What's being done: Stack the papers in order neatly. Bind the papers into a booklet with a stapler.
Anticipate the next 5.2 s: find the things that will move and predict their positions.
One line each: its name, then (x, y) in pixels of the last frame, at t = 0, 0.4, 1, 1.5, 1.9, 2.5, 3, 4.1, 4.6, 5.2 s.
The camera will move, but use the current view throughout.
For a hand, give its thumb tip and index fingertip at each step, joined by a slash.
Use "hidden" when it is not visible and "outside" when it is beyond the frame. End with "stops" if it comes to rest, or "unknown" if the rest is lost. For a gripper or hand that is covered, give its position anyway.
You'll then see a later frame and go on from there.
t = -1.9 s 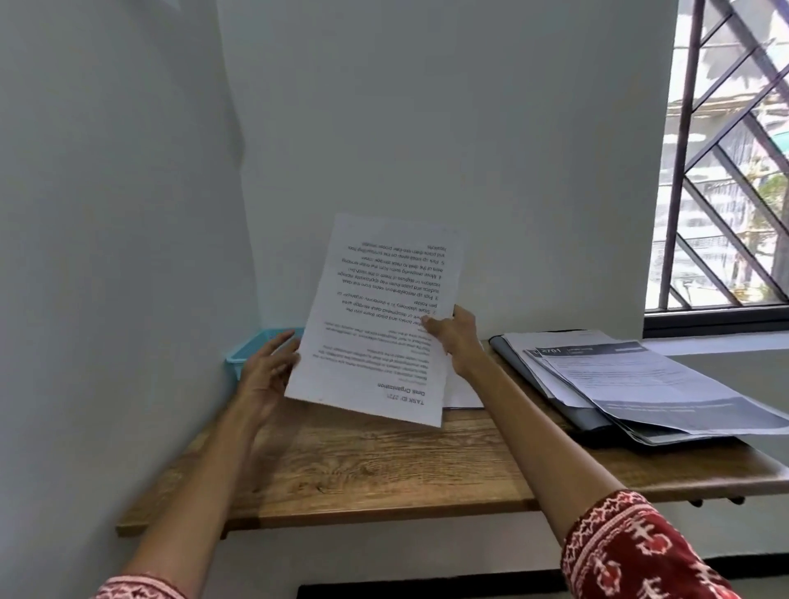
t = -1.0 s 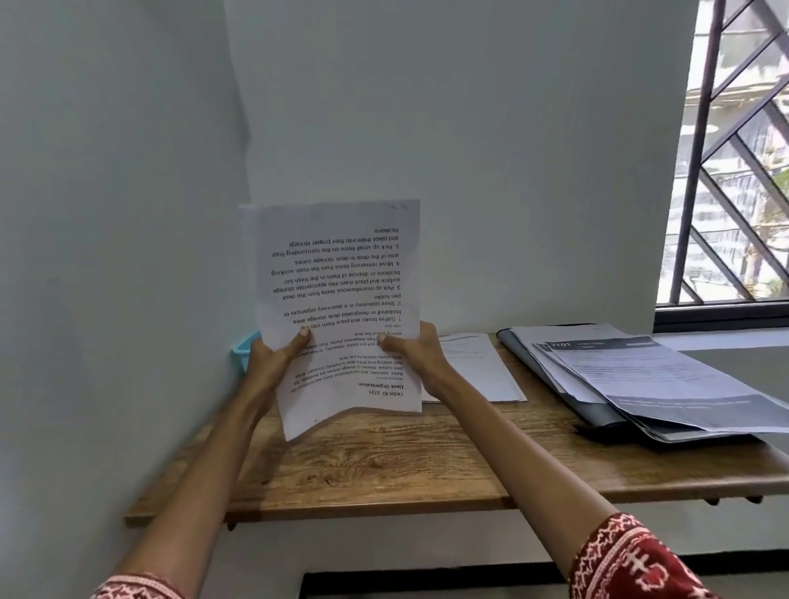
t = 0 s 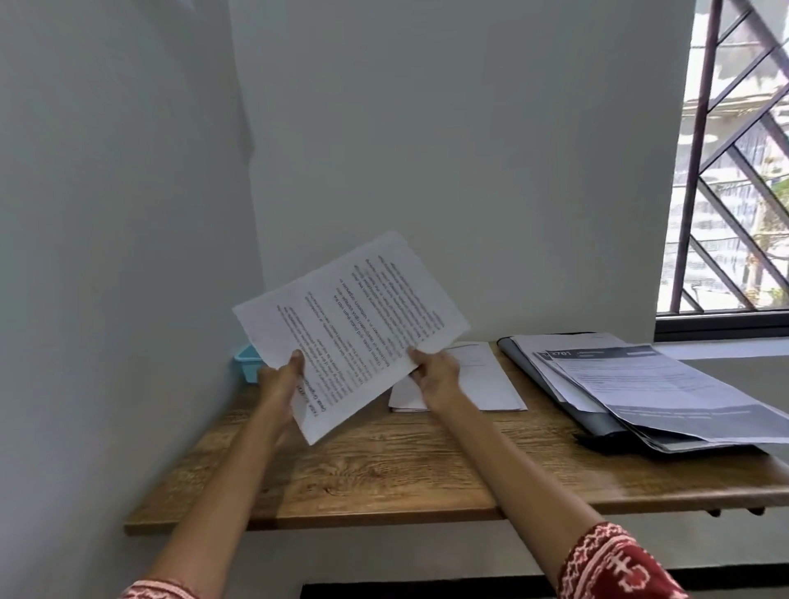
Desk Organization paper stack: (351, 331) (365, 350) (364, 362) (394, 382) (410, 389) (397, 396) (385, 395) (345, 405) (353, 403) (372, 406)
small metal stapler: hidden hidden hidden hidden hidden hidden hidden (302, 361) (296, 346) (353, 315)
left hand: (299, 354)/(300, 353) (296, 338)/(295, 337) (299, 390)/(300, 384) (338, 409)/(343, 410) (366, 406)/(370, 407) (342, 407)/(355, 388) (343, 409)/(354, 395) (297, 415)/(317, 404) stops
right hand: (403, 353)/(411, 343) (427, 342)/(427, 329) (421, 377)/(422, 362) (449, 366)/(452, 359) (439, 361)/(453, 336) (402, 389)/(417, 381) (347, 347)/(354, 341) (303, 354)/(294, 363) (312, 332)/(299, 328) (368, 328)/(366, 312)

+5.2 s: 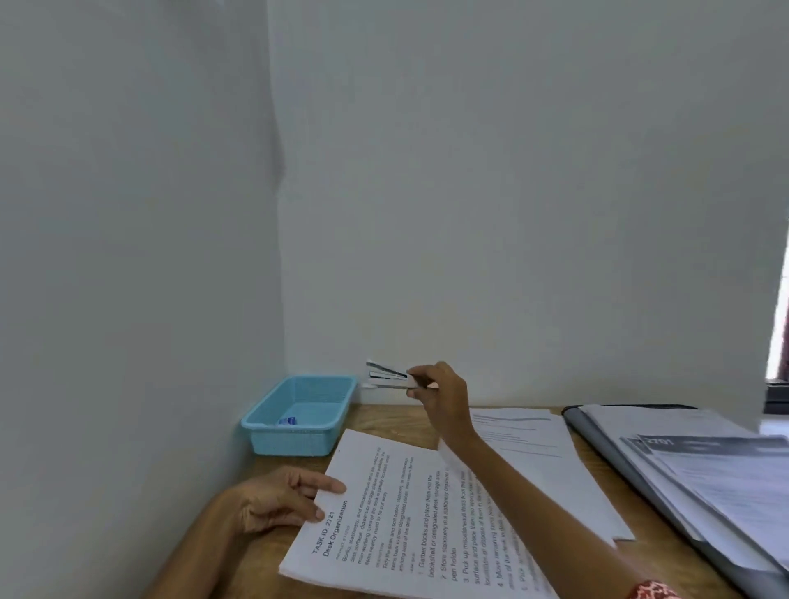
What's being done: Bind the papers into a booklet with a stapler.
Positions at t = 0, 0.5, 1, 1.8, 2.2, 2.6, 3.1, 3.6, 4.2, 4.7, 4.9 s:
Desk Organization paper stack: (419, 519) (478, 452) (470, 464) (430, 396) (440, 404) (417, 433) stops
small metal stapler: (392, 377) (507, 364) (502, 454) (506, 473) (516, 472) (495, 496) (481, 514) stops
left hand: (317, 539)/(343, 505) (405, 501)/(416, 471) (412, 496)/(418, 463) (403, 456)/(387, 425) (445, 489)/(443, 458) (427, 465)/(417, 428) (431, 469)/(420, 431) stops
right hand: (410, 395)/(408, 374) (501, 398)/(506, 387) (475, 467)/(461, 434) (454, 455)/(462, 444) (467, 466)/(480, 453) (470, 428)/(452, 466) (445, 446)/(435, 475) (445, 450)/(434, 475) stops

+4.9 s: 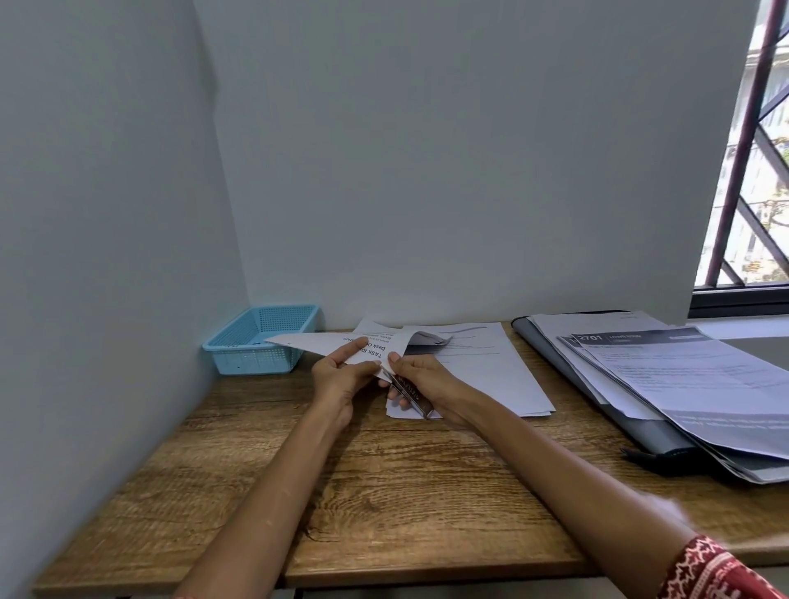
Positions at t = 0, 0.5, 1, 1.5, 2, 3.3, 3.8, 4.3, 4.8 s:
Desk Organization paper stack: (367, 341) (366, 341) (370, 341) (369, 341) (371, 344) (317, 343) (280, 511) (254, 479) (222, 475)
small metal stapler: (409, 393) (411, 392) (412, 389) (411, 388) hidden hidden (498, 376) stops
left hand: (381, 367)/(370, 342) (375, 355)/(374, 342) (396, 362)/(379, 339) (392, 354)/(378, 336) (374, 358)/(369, 349) (217, 164)/(222, 172) (206, 445)/(209, 435) (222, 440)/(196, 423) (304, 406)/(282, 388)
right hand: (387, 353)/(377, 373) (389, 350)/(379, 368) (392, 348)/(387, 370) (392, 346)/(383, 371) (454, 353)/(476, 369) (370, 296)/(367, 286) (346, 452)/(356, 421) (324, 425)/(333, 406) (402, 370)/(408, 349)

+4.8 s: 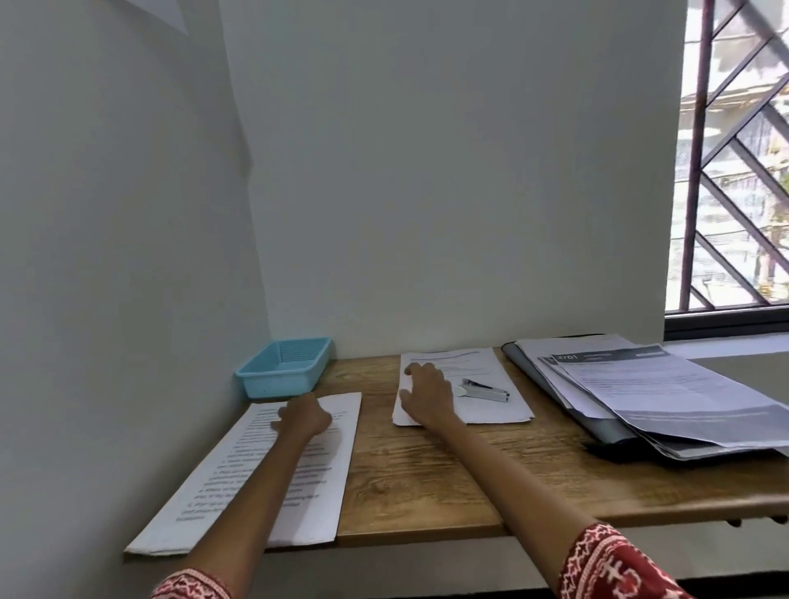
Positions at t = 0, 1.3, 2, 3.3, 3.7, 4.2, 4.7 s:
paper stack with thin gray header: (461, 385) (445, 388) (443, 395) (433, 339) (428, 333) (432, 339) (432, 345)
left hand: (324, 418)/(306, 404) (394, 378)/(395, 378) (395, 382)/(391, 381) (391, 340)/(385, 326) (389, 304)/(381, 297) (402, 326)/(394, 319) (395, 346)/(397, 342)
right hand: (404, 385)/(409, 369) (455, 375)/(488, 375) (453, 368)/(487, 371) (467, 329)/(467, 326) (453, 306)/(457, 303) (455, 330)/(463, 323) (465, 329)/(461, 331)

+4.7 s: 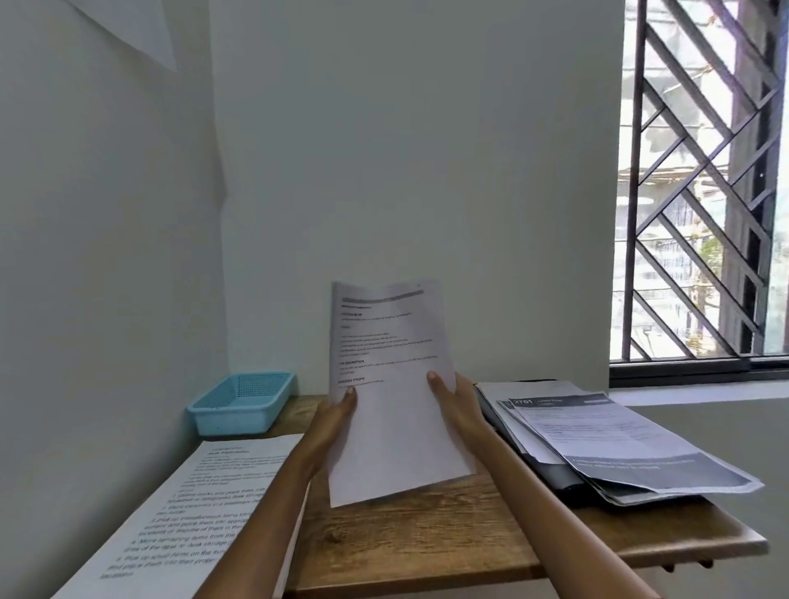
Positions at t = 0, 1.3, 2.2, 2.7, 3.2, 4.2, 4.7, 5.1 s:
paper stack with thin gray header: (394, 389) (403, 426) (405, 490) (401, 483) (404, 482) (398, 484) stops
left hand: (358, 388)/(361, 385) (358, 387)/(364, 396) (345, 427)/(348, 435) (331, 419)/(334, 420) (336, 407)/(320, 388) (328, 416)/(340, 408) (324, 416)/(334, 406) (323, 419)/(332, 406)
right hand: (427, 374)/(423, 375) (434, 403)/(436, 398) (436, 420)/(445, 416) (410, 459)/(412, 451) (407, 429)/(400, 443) (429, 405)/(438, 398) (418, 412)/(427, 403) (408, 453)/(410, 442)

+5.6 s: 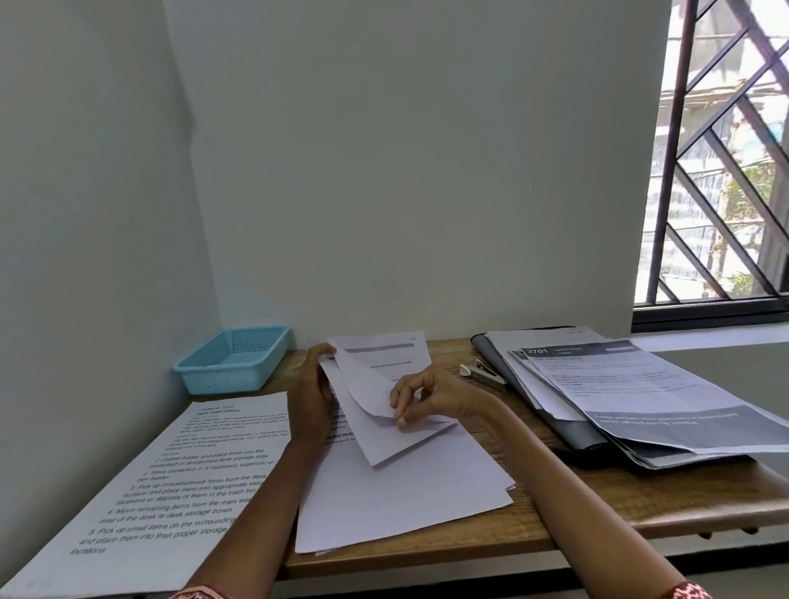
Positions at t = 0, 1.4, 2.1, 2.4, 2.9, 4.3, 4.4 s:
paper stack with thin gray header: (394, 445) (389, 442) (388, 442) (389, 441) (386, 439) (386, 458) (383, 460)
left hand: (327, 375)/(335, 350) (313, 386)/(335, 361) (307, 385)/(327, 360) (307, 385)/(327, 361) (306, 359)/(285, 330) (322, 386)/(338, 394) (322, 362)/(332, 385)
right hand: (400, 427)/(399, 417) (418, 364)/(427, 354) (416, 365)/(416, 361) (416, 363)/(414, 363) (392, 402)/(398, 397) (412, 406)/(396, 384) (397, 409)/(384, 394)

